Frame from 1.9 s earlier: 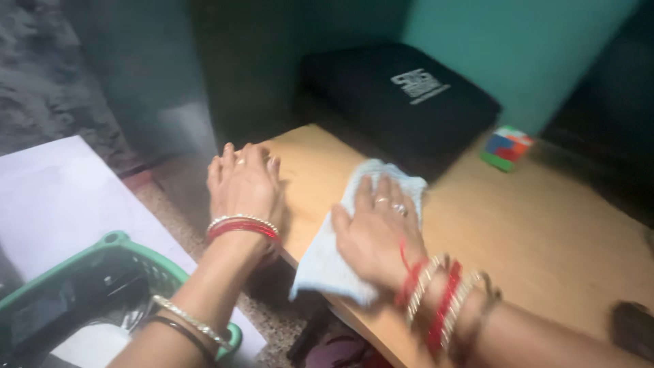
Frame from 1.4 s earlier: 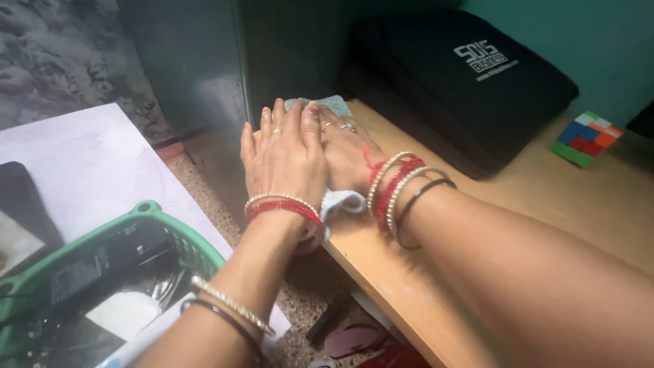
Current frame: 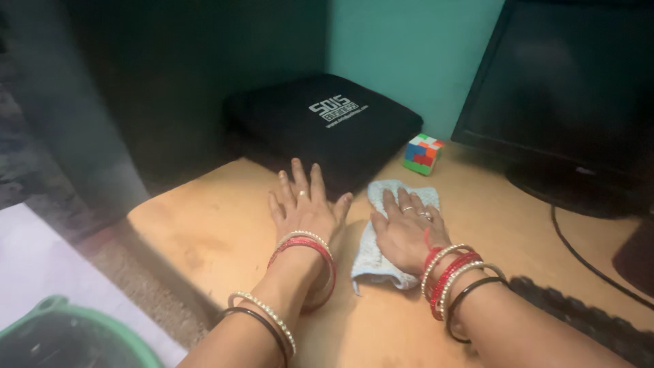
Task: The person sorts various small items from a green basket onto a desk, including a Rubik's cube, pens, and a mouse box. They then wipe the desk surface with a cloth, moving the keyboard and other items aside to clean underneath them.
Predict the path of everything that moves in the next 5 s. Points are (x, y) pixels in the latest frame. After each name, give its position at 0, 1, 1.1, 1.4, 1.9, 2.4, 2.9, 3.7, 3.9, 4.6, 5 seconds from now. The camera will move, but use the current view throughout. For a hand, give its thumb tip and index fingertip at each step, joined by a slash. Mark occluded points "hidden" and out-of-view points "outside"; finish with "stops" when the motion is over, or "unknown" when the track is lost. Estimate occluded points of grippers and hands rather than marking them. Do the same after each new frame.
light blue cleaning cloth: (393, 233) (456, 202) (456, 202) (452, 197) (456, 173) (453, 165) (471, 192) (399, 225) (355, 231) (253, 199) (248, 228)
Rubik's cube: (422, 154) (422, 154) (422, 154) (432, 150) (434, 139) (433, 139) (427, 158) (325, 175) (265, 171) (194, 170) (178, 172)
left hand: (348, 197)/(312, 164) (446, 169)/(400, 123) (447, 167)/(399, 123) (446, 158)/(417, 114) (452, 148)/(433, 121) (451, 149)/(432, 123) (444, 172)/(428, 139) (336, 179)/(307, 157) (273, 174)/(242, 155) (206, 185)/(152, 152) (194, 183)/(134, 160)
right hand: (379, 216)/(390, 192) (437, 188)/(466, 169) (437, 186)/(463, 168) (441, 179)/(451, 161) (448, 158)/(450, 143) (444, 150)/(455, 140) (460, 174)/(473, 160) (380, 206)/(399, 182) (339, 210)/(372, 181) (226, 195)/(232, 172) (217, 217)/(221, 185)

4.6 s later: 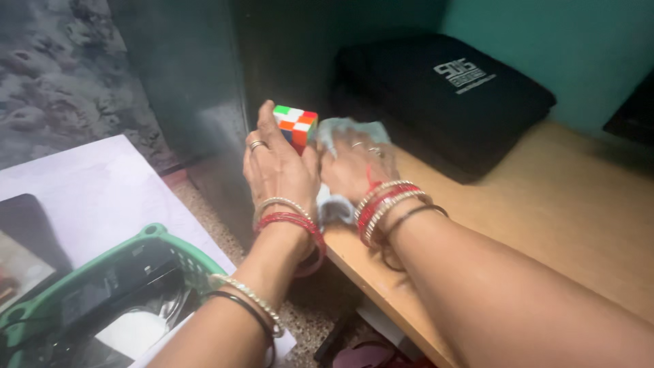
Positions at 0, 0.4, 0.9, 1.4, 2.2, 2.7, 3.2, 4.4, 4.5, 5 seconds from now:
light blue cleaning cloth: (347, 169) (342, 198) (404, 240) (515, 238) (626, 221) outside outside (595, 253) (586, 256) (574, 244)
Rubik's cube: (293, 129) (279, 130) (330, 148) (351, 160) stops
left hand: (308, 146)/(263, 103) (299, 142)/(245, 110) (348, 169)/(299, 128) (500, 205)/(479, 169) (602, 205)/(605, 170) (630, 208)/(652, 184) (643, 190)/(636, 170) (542, 235)/(557, 199) (533, 251)/(561, 202) (546, 216)/(552, 191)
right hand: (323, 159)/(327, 136) (317, 182)/(319, 148) (380, 219)/(386, 177) (488, 215)/(493, 184) (596, 198)/(602, 172) outside (644, 191)/outside (547, 229)/(567, 198) (541, 235)/(566, 202) (534, 223)/(552, 191)

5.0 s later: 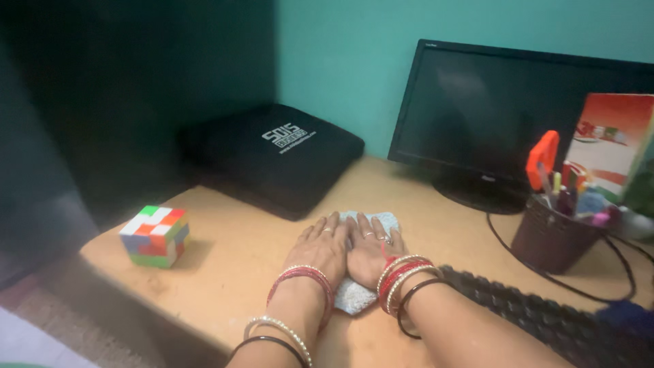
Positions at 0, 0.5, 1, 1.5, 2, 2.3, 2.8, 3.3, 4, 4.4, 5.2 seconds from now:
light blue cleaning cloth: (365, 256) (371, 221) (385, 191) (396, 192) (433, 222) (467, 243) (458, 244) stops
brown pen holder with stationery: (557, 235) (557, 235) (557, 235) (557, 235) (557, 235) (557, 235) (576, 219) (567, 216) (403, 171) (279, 194) (203, 210)
left hand: (340, 241)/(345, 220) (356, 210)/(364, 191) (375, 182)/(380, 165) (382, 185)/(384, 175) (417, 213)/(419, 202) (439, 237)/(440, 229) (598, 245)/(528, 177) (593, 210)/(527, 181) (428, 159)/(369, 129) (295, 188)/(241, 151) (172, 258)/(152, 187)
right hand: (335, 248)/(350, 219) (354, 222)/(357, 197) (373, 185)/(385, 168) (390, 175)/(396, 185) (420, 218)/(423, 198) (465, 243)/(457, 231) (608, 199)/outside (581, 193)/outside (409, 137)/(429, 134) (273, 165)/(296, 153) (195, 211)/(220, 171)

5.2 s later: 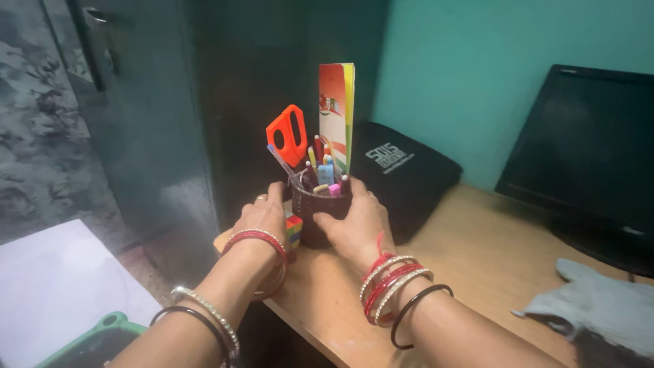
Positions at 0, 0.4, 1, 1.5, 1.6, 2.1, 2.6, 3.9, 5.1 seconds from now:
light blue cleaning cloth: (603, 307) (603, 307) (603, 307) (623, 279) (613, 275) (624, 259) outside stops
brown pen holder with stationery: (319, 215) (306, 211) (308, 200) stops
blue and white mouse box: outside outside outside outside outside outside outside outside (326, 262)
left hand: (291, 256)/(280, 188) (279, 231)/(259, 177) (430, 261)/(390, 223) (590, 307)/(584, 291) (560, 312)/(572, 290) (596, 279)/(596, 262) outside outside/(619, 199) (332, 227)/(311, 236)
right hand: (319, 216)/(343, 180) (308, 217)/(341, 171) (446, 228)/(454, 195) (589, 325)/(569, 304) (581, 309)/(562, 298) (610, 281)/(599, 256) outside outside (328, 317)/(334, 236)

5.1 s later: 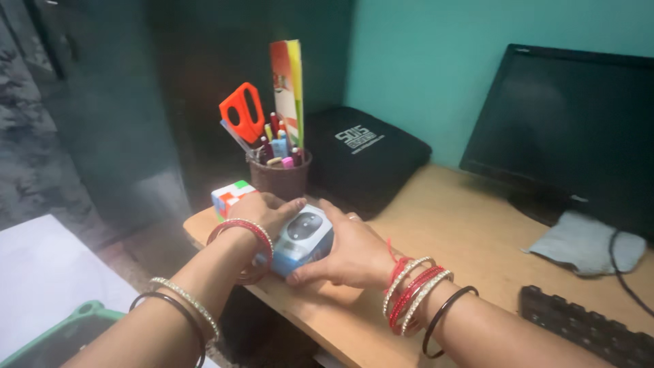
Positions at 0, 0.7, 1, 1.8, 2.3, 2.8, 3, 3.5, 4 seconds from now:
light blue cleaning cloth: (588, 243) (588, 243) (588, 243) (644, 251) outside outside stops
blue and white mouse box: (301, 240) (259, 240) (259, 240) hidden hidden hidden hidden hidden hidden
left hand: (303, 204)/(284, 215) (364, 204)/(350, 179) (472, 236)/(459, 209) (607, 272)/(612, 248) (635, 323)/outside outside outside outside outside
right hand: (296, 282)/(304, 211) (374, 239)/(382, 203) (513, 227)/(511, 212) (604, 280)/(607, 250) outside outside outside outside outside

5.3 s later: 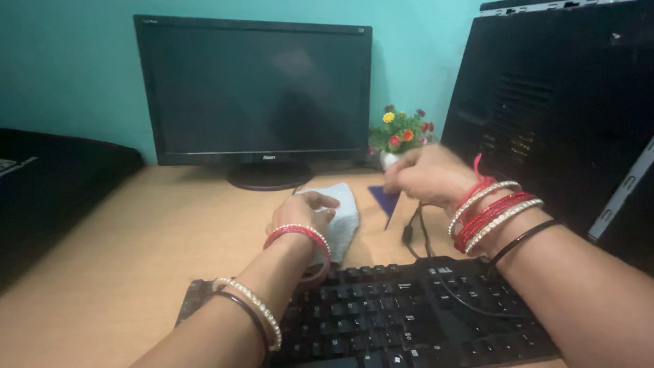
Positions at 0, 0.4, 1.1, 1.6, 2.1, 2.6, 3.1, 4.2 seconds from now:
small dark blue cloth: (386, 201) (300, 169) (246, 225) (246, 225) (246, 225) (246, 225) hidden hidden
black keyboard: (373, 317) (373, 317) (373, 317) (373, 317) (373, 317) (357, 310) (170, 307) (76, 295)
left hand: (335, 211)/(331, 206) (288, 181)/(280, 177) (223, 233)/(203, 221) (256, 236)/(243, 204) (337, 309)/(307, 243) outside/(340, 225) (201, 361)/(189, 180) (92, 350)/(113, 218)
right hand: (386, 188)/(388, 184) (319, 168)/(311, 159) (274, 208)/(255, 203) (325, 216)/(326, 206) (336, 260)/(350, 258) (352, 237)/(353, 236) (274, 217)/(293, 204) (266, 269)/(217, 204)

